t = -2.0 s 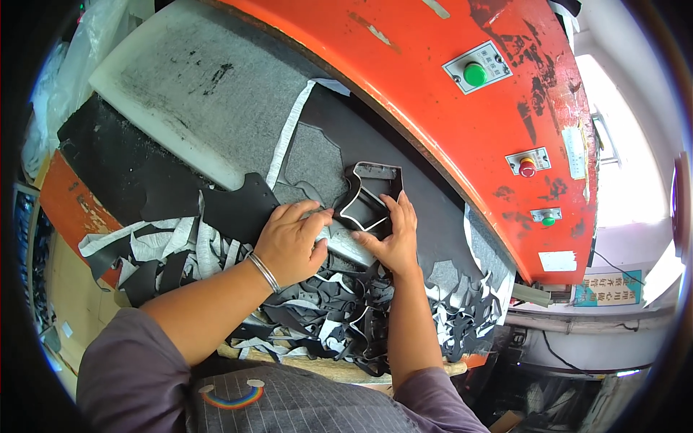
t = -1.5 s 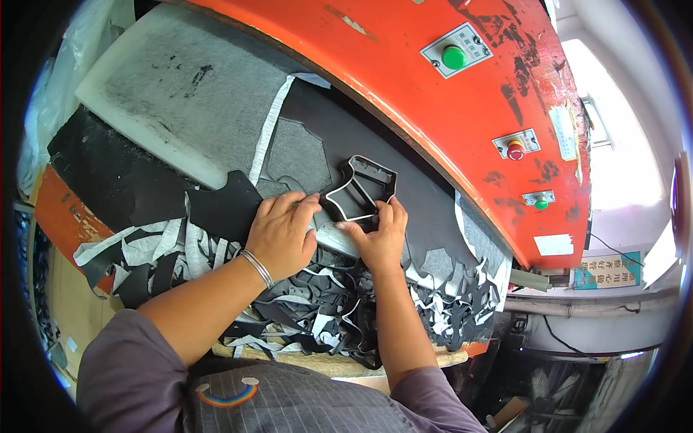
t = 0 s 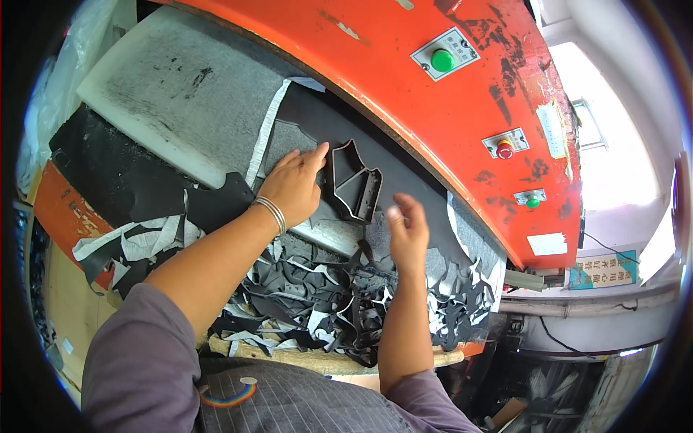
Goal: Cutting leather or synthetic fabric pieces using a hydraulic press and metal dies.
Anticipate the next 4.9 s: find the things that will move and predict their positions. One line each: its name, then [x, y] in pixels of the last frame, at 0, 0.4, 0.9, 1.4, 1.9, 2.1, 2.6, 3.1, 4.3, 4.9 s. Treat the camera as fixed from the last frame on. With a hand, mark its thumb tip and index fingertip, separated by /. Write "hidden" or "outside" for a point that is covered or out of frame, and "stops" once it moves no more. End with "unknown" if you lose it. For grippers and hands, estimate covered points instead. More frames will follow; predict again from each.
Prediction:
metal cutting die with diagonal brace: [353, 182] [359, 186] [357, 190] [346, 194] [358, 189] [361, 185] [365, 180] [364, 179] [368, 194] [349, 188]
left hand: [307, 182]/[321, 142] [307, 184]/[322, 142] [305, 217]/[318, 176] [314, 224]/[312, 180] [322, 218]/[323, 182] [320, 214]/[323, 174] [320, 206]/[328, 173] [326, 210]/[334, 179] [322, 225]/[315, 168] [306, 215]/[310, 193]
right hand: [374, 211]/[391, 196] [369, 210]/[388, 195] [381, 217]/[417, 187] [349, 238]/[373, 176] [355, 224]/[391, 172] [360, 220]/[400, 169] [372, 213]/[404, 166] [371, 213]/[391, 171] [367, 176]/[369, 172] [358, 225]/[397, 177]

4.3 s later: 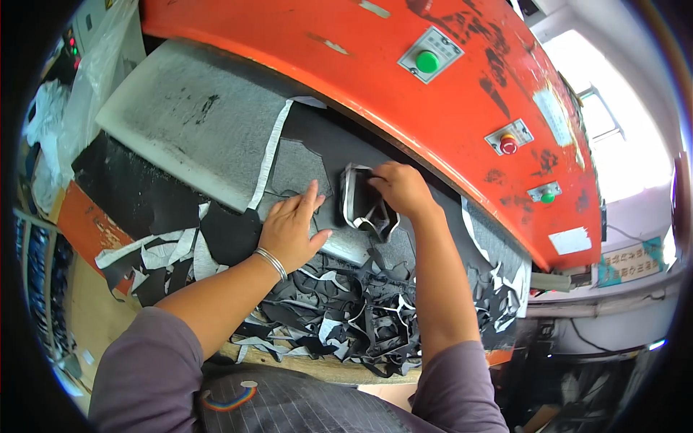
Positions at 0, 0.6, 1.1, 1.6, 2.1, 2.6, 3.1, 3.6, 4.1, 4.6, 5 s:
metal cutting die with diagonal brace: [366, 200] [348, 197] [351, 196] [340, 189] [340, 188] [338, 187] [346, 219] [342, 212] [338, 206] [334, 199] [378, 225]
left hand: [321, 232]/[309, 178] [305, 224]/[308, 203] [303, 226]/[309, 205] [300, 220]/[304, 201] [298, 224]/[302, 203] [300, 227]/[304, 207] [333, 200]/[328, 190] [313, 320]/[291, 319] [283, 358]/[267, 353] [312, 281]/[311, 255] [320, 276]/[318, 223]
right hand: [363, 184]/[365, 179] [358, 231]/[393, 182] [346, 233]/[370, 186] [331, 232]/[361, 192] [334, 231]/[360, 195] [335, 231]/[362, 197] [522, 248]/[536, 235] [483, 314]/[494, 303] [289, 383]/[302, 369] [318, 216]/[355, 202] [380, 228]/[374, 220]

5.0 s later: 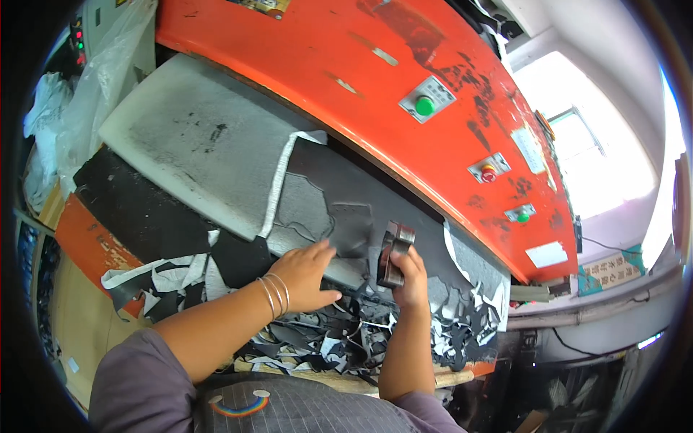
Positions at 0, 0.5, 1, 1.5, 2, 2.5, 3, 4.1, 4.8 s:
metal cutting die with diagonal brace: [395, 254] [398, 282] [415, 284] [402, 236] [402, 234] [394, 235] [390, 231] hidden hidden
black cut leather piece: [351, 227] [355, 227] [353, 206] [313, 268] [232, 244] stops
sliding press table with grey cutting board and wooden handle: [319, 260] [319, 260] [319, 260] [319, 260] [319, 260] [319, 260] [319, 260] [319, 260] [352, 275]
left hand: [337, 297]/[334, 250] [348, 241]/[342, 213] [353, 216]/[340, 202] [328, 288]/[316, 280] [259, 253]/[247, 218] [368, 272]/[371, 250] [368, 269]/[369, 250] [456, 264]/[437, 274] [348, 397]/[339, 393]
right hand: [391, 256]/[385, 248] [383, 301]/[386, 293] [396, 301]/[413, 291] [397, 260]/[406, 241] [394, 257]/[411, 224] [396, 263]/[406, 243] [395, 262]/[404, 243] [562, 302]/[567, 295] [384, 403]/[391, 390]

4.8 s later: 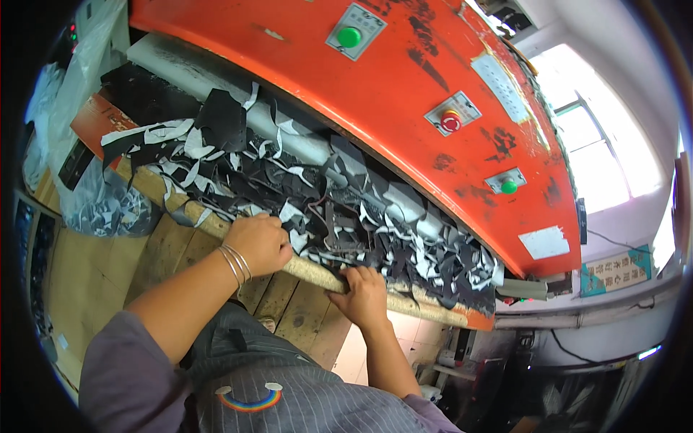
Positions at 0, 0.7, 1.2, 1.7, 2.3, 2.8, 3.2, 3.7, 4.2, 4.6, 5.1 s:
metal cutting die with diagonal brace: hidden [361, 120] [404, 161] [390, 160] [392, 159] [393, 159] [395, 169] [393, 166] [394, 162] stops
black cut leather piece: hidden hidden [390, 155] [363, 151] [329, 147] stops
left hand: [285, 249]/[277, 248] [334, 114]/[344, 103] [403, 142]/[401, 153] [347, 148]/[348, 134] [370, 190]/[373, 174] [370, 193]/[373, 181] [370, 187]/[370, 177] [372, 192]/[372, 181] [378, 190]/[378, 176] [362, 157]/[369, 149] [361, 161]/[368, 153]
right hand: [334, 294]/[343, 275] [355, 117]/[370, 115] [411, 144]/[395, 150] [388, 141]/[404, 155] [402, 170]/[411, 156] [399, 167]/[411, 157] [408, 156]/[395, 153] [403, 173]/[413, 157] [402, 184]/[410, 161] [377, 189]/[411, 168] [379, 193]/[413, 165]

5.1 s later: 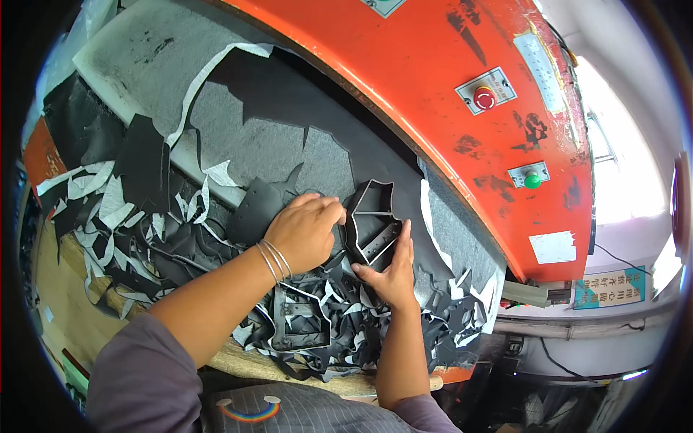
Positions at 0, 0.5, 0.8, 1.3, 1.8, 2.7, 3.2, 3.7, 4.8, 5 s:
metal cutting die with diagonal brace: [372, 222] [376, 218] [381, 215] [376, 218] [372, 214] hidden hidden [386, 230] [446, 290] [428, 244]
sliding press table with grey cutting board and wooden handle: [271, 219] [271, 219] [271, 219] [271, 219] [271, 219] [271, 219] [303, 228] [307, 229] [311, 238] [311, 238]
left hand: [324, 229]/[337, 216] [324, 207]/[338, 197] [329, 217]/[343, 206] [321, 224]/[337, 209] [323, 223]/[337, 204] [282, 213]/[187, 237] [310, 337]/[293, 311] [310, 310]/[299, 304] [367, 305]/[362, 284] [383, 271]/[377, 237]
right hand: [352, 268]/[408, 223] [346, 260]/[408, 225] [353, 256]/[413, 223] [349, 259]/[407, 225] [346, 259]/[408, 224] [568, 315]/[586, 315] [299, 406]/[320, 386] [330, 393]/[336, 365] [439, 304]/[436, 289] [429, 275]/[428, 259]

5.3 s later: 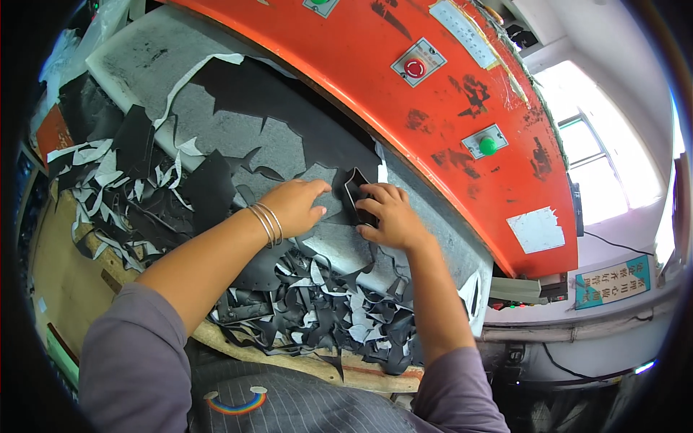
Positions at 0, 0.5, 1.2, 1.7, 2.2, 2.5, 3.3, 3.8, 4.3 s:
metal cutting die with diagonal brace: [360, 197] [371, 208] [371, 208] [371, 208] [371, 208] [368, 205] [373, 208] stops
metal cutting die with perforated crossbars: [240, 306] [244, 303] [392, 299] [569, 126] [560, 118] stops
black cut leather piece: [209, 188] [209, 188] [222, 192] [168, 176] [134, 166] stops
black cut leather piece: [260, 268] [260, 268] [217, 219] [164, 191] [132, 176] stops
left hand: [322, 212]/[324, 194] [294, 191]/[299, 179] [215, 213]/[202, 200] [151, 185]/[138, 165] [289, 185]/[286, 175] [337, 200]/[338, 195] [335, 195]/[339, 183] [340, 229]/[343, 213] [336, 229]/[342, 213]
right hand: [364, 235]/[362, 214] [267, 332]/[257, 307] [411, 345]/[425, 312] [572, 133]/[572, 141] [465, 166]/[456, 150] [360, 184]/[344, 175] [396, 219]/[394, 227] [368, 242]/[394, 216] [373, 249]/[404, 217]

